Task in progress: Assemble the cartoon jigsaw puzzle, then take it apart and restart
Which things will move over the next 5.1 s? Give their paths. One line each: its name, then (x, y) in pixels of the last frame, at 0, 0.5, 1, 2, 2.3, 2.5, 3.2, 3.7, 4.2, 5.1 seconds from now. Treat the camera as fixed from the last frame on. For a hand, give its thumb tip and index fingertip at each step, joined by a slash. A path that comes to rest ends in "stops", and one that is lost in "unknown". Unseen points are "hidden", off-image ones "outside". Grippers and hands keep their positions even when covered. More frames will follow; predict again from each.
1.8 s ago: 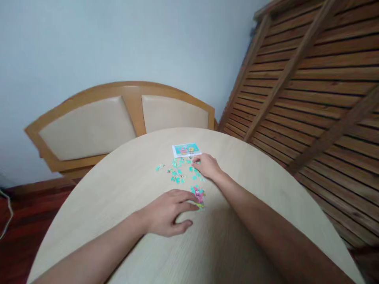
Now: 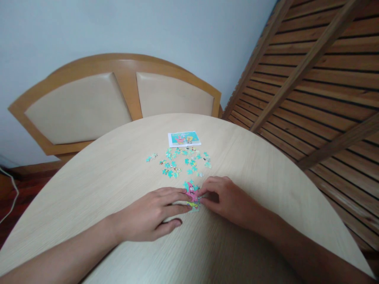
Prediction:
left hand: (182, 223)/(198, 212) (182, 223)/(197, 212) (182, 223)/(198, 212) (160, 170)/(157, 160) (160, 173)/(161, 172) (159, 171)/(159, 169) (158, 168)/(158, 167) (158, 166)/(159, 166) (158, 166)/(159, 168) (169, 180)/(175, 174)

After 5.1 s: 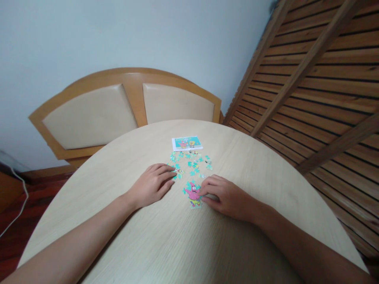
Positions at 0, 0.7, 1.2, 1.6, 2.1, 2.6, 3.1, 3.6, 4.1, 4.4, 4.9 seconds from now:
turquoise jigsaw piece: hidden hidden hidden hidden hidden (167, 157) (165, 156) (149, 163) (164, 172) (181, 184) (187, 193)
left hand: (173, 181)/(179, 176) (175, 184)/(179, 173) (177, 186)/(182, 178) (178, 184)/(181, 172) (176, 174)/(173, 160) (166, 168)/(165, 165) (165, 162)/(166, 157) (148, 165)/(149, 165) (162, 173)/(165, 175) (181, 185)/(183, 187) (188, 192)/(189, 196)
right hand: (203, 198)/(198, 198) (205, 185)/(201, 171) (206, 186)/(199, 179) (206, 186)/(200, 180) (206, 185)/(199, 180) (205, 186)/(199, 180) (205, 186)/(199, 180) (206, 187)/(199, 180) (205, 188)/(197, 182) (201, 209)/(190, 194) (201, 212)/(190, 195)

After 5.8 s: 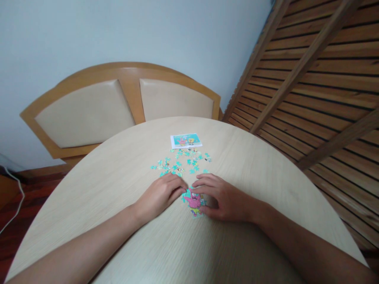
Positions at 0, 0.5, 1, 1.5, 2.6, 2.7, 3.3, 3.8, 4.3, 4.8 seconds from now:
left hand: (186, 191)/(188, 193) (186, 190)/(189, 191) (188, 196)/(187, 192) (185, 199)/(189, 197) (164, 169)/(167, 163) (165, 170)/(168, 165) (170, 172)/(171, 166) (182, 188)/(187, 172) (182, 187)/(186, 170) (182, 171)/(181, 156)
right hand: (201, 211)/(190, 194) (200, 211)/(189, 194) (200, 211)/(189, 194) (200, 209)/(190, 194) (199, 203)/(191, 191) (199, 203)/(191, 191) (199, 190)/(195, 172) (193, 190)/(190, 169) (194, 188)/(189, 173) (192, 191)/(188, 171)

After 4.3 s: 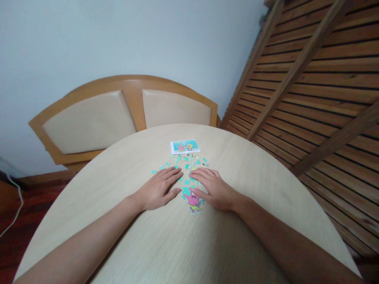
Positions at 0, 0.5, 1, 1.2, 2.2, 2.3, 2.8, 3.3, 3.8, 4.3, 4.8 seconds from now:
left hand: (181, 190)/(185, 174) (181, 175)/(180, 161) (182, 166)/(178, 160) (184, 163)/(179, 159) (182, 186)/(184, 170) (182, 191)/(185, 175) (184, 201)/(194, 190) (187, 224)/(201, 202) (182, 192)/(188, 181) (174, 183)/(178, 181) (171, 181)/(173, 173)
right hand: (192, 191)/(188, 177) (190, 194)/(186, 175) (190, 195)/(186, 178) (190, 194)/(186, 178) (199, 181)/(193, 174) (201, 181)/(195, 173) (209, 177)/(207, 177) (213, 174)/(210, 170) (208, 178)/(204, 175) (200, 200)/(195, 190) (202, 188)/(197, 175)

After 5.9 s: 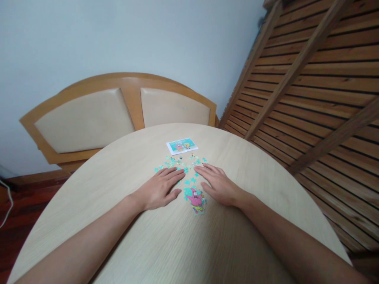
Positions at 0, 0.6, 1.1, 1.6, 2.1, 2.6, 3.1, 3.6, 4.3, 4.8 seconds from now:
small patterned jigsaw piece: hidden hidden (161, 168) (161, 170) (161, 174) (186, 203) (188, 205) (188, 205) hidden hidden
left hand: (181, 191)/(186, 176) (190, 209)/(201, 201) (192, 219)/(201, 209) (160, 173)/(161, 171) (160, 176)/(160, 174) (186, 203)/(186, 207) (187, 206)/(187, 209) (187, 211)/(186, 214) (196, 222)/(202, 217) (193, 221)/(200, 218)
right hand: (201, 183)/(193, 170) (201, 185)/(193, 171) (201, 184)/(195, 172) (201, 185)/(196, 172) (200, 217)/(191, 195) (198, 209)/(191, 191) (198, 211)/(190, 192) (198, 211)/(190, 192) (195, 187)/(192, 167) (198, 187)/(192, 176)

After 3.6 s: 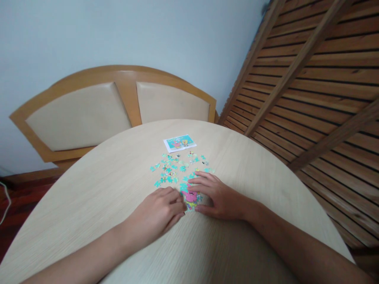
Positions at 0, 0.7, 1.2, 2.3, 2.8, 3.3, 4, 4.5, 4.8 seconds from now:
left hand: (184, 212)/(183, 215) (193, 224)/(200, 218) (190, 222)/(198, 219) (192, 228)/(198, 226) (192, 229)/(200, 224) stops
right hand: (195, 211)/(188, 191) (193, 186)/(190, 165) (196, 186)/(189, 174) (205, 185)/(197, 182) (200, 191)/(197, 185) (200, 191)/(198, 189) (199, 194)/(199, 195) (205, 191)/(199, 196) (216, 175)/(207, 172)

